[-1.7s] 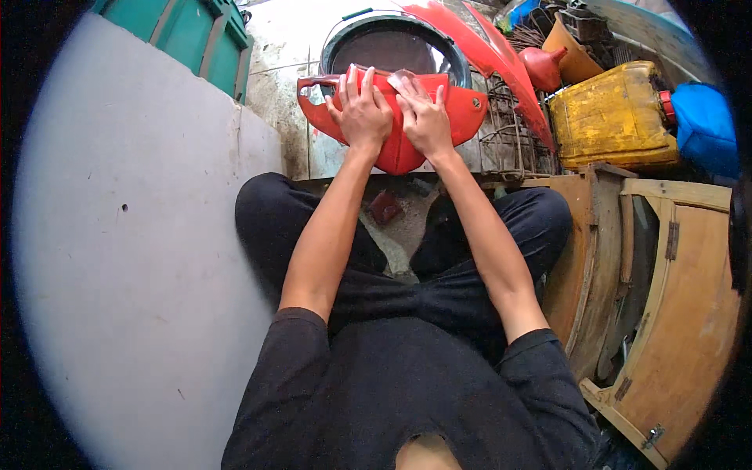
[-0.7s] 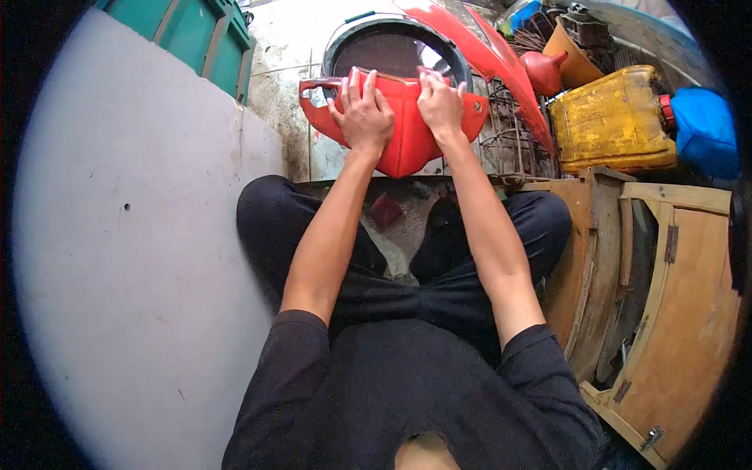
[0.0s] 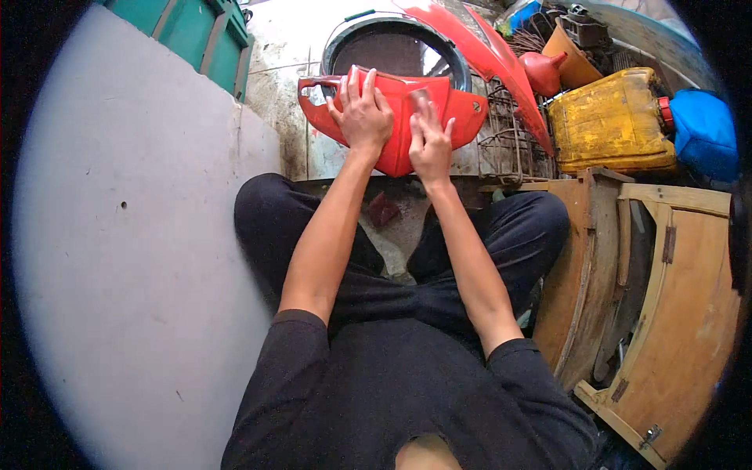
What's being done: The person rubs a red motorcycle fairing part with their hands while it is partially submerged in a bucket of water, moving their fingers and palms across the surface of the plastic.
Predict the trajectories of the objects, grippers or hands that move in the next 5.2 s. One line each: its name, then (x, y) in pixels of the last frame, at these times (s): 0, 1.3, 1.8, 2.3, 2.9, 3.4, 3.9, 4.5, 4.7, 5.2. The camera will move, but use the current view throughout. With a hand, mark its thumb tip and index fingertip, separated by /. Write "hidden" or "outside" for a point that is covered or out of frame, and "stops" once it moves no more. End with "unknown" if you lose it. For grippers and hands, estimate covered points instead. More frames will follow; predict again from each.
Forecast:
small piece of sandpaper: (419, 99) (415, 110) (430, 107) (415, 90) (422, 108) (401, 129) (415, 134) (399, 145) (405, 143) (400, 159)
right hand: (416, 119)/(415, 104) (410, 135)/(411, 110) (417, 124)/(420, 105) (417, 109)/(419, 90) (416, 131)/(418, 109) (403, 152)/(408, 127) (404, 160)/(408, 137) (399, 172)/(398, 149) (409, 167)/(410, 145) (401, 183)/(399, 161)

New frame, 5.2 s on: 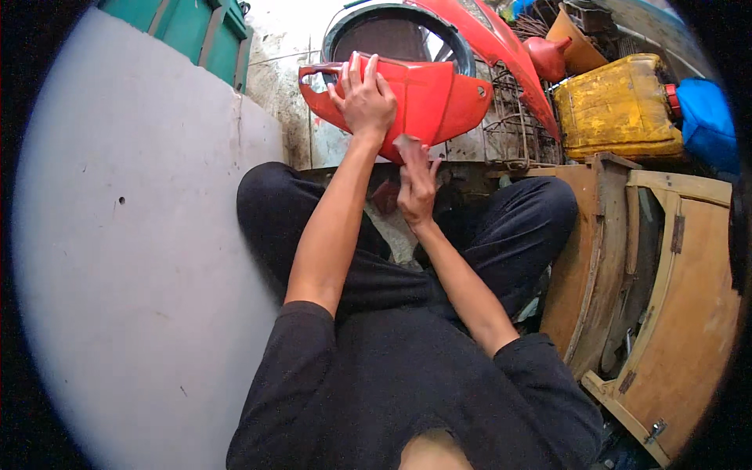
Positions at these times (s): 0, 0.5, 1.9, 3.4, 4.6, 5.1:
small piece of sandpaper: (407, 146) (423, 140) (421, 159) (427, 156) (459, 138) (455, 130)
right hand: (407, 169)/(405, 147) (408, 169)/(412, 145) (434, 145)/(422, 130) (436, 148)/(428, 135) (472, 133)/(457, 122) (440, 139)/(454, 129)

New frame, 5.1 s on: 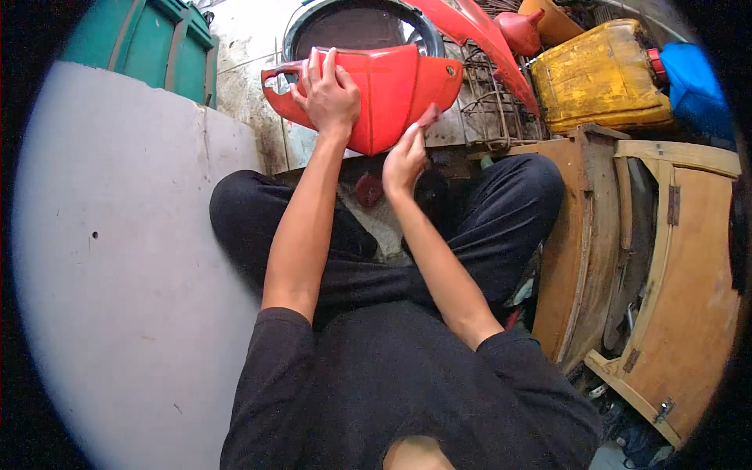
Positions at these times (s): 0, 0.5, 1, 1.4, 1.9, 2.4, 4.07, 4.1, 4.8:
small piece of sandpaper: (430, 115) (417, 121) (416, 120) (437, 81) (441, 49) (433, 50) (399, 60) (398, 69) (390, 63)
right hand: (415, 125)/(429, 113) (406, 129)/(420, 109) (399, 133)/(415, 110) (423, 97)/(434, 81) (434, 58)/(438, 48) (428, 61)/(435, 50) (379, 88)/(397, 61) (378, 94)/(395, 66) (375, 90)/(389, 64)

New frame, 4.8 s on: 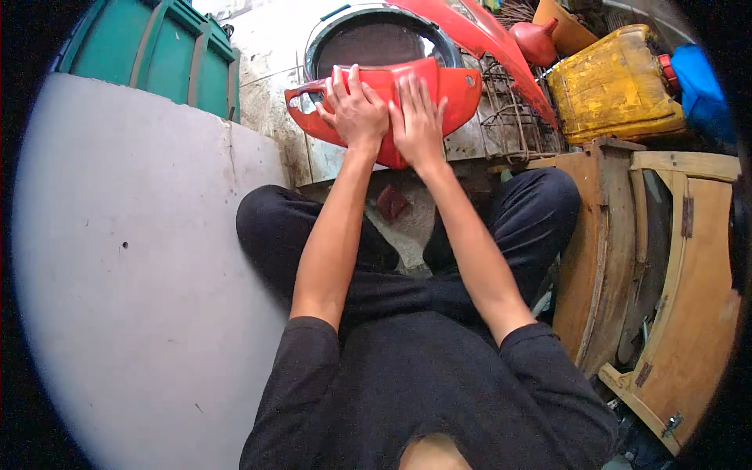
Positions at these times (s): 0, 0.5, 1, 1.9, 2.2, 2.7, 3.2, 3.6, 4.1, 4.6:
small piece of sandpaper: (407, 80) (408, 76) (417, 67) (416, 83) (408, 127) (400, 100) (405, 58) (420, 87) (425, 64) (439, 73)
right hand: (393, 107)/(406, 80) (405, 95)/(409, 75) (407, 83)/(416, 65) (404, 98)/(411, 79) (398, 145)/(403, 121) (391, 124)/(394, 99) (396, 71)/(398, 57) (410, 102)/(415, 81) (412, 80)/(412, 71) (419, 83)/(419, 69)

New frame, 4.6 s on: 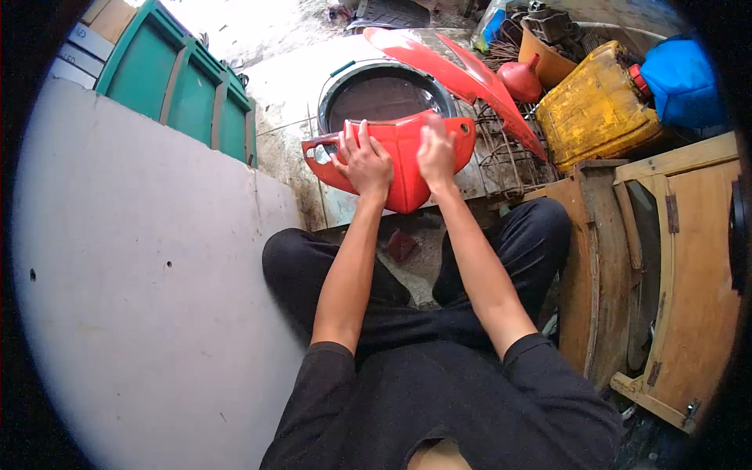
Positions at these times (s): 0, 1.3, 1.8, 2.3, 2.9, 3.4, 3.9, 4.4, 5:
small piece of sandpaper: (434, 122) (418, 165) (433, 164) (426, 176) (431, 123) (436, 125) (439, 121) (458, 124) (461, 119)
right hand: (416, 133)/(416, 120) (416, 185)/(413, 163) (424, 178)/(429, 158) (411, 199)/(409, 177) (421, 133)/(423, 118) (439, 138)/(438, 123) (439, 132)/(438, 121) (454, 131)/(452, 122) (462, 127)/(459, 114)

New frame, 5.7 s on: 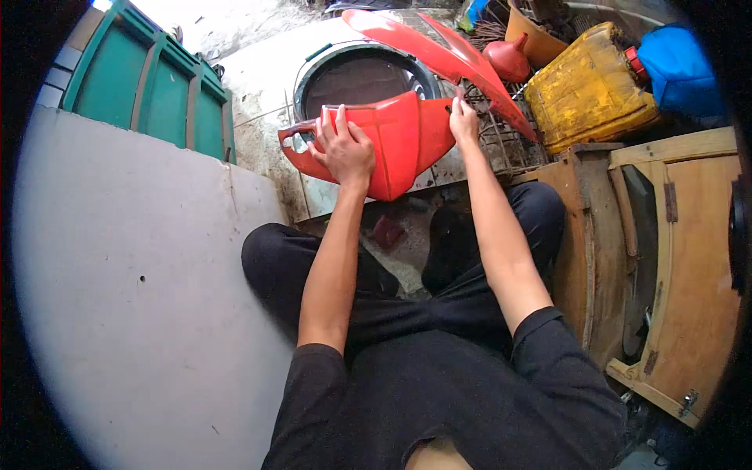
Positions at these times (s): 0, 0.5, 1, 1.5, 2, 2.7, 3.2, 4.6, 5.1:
small piece of sandpaper: (458, 93) (452, 95) (452, 103) (443, 121) (441, 145) (432, 139) (452, 125) (415, 140) (416, 106)
right hand: (456, 97)/(453, 104) (449, 96)/(449, 91) (444, 106)/(448, 97) (435, 131)/(442, 119) (435, 154)/(440, 139) (425, 148)/(430, 129) (443, 135)/(454, 124) (412, 161)/(413, 139) (391, 132)/(416, 105)

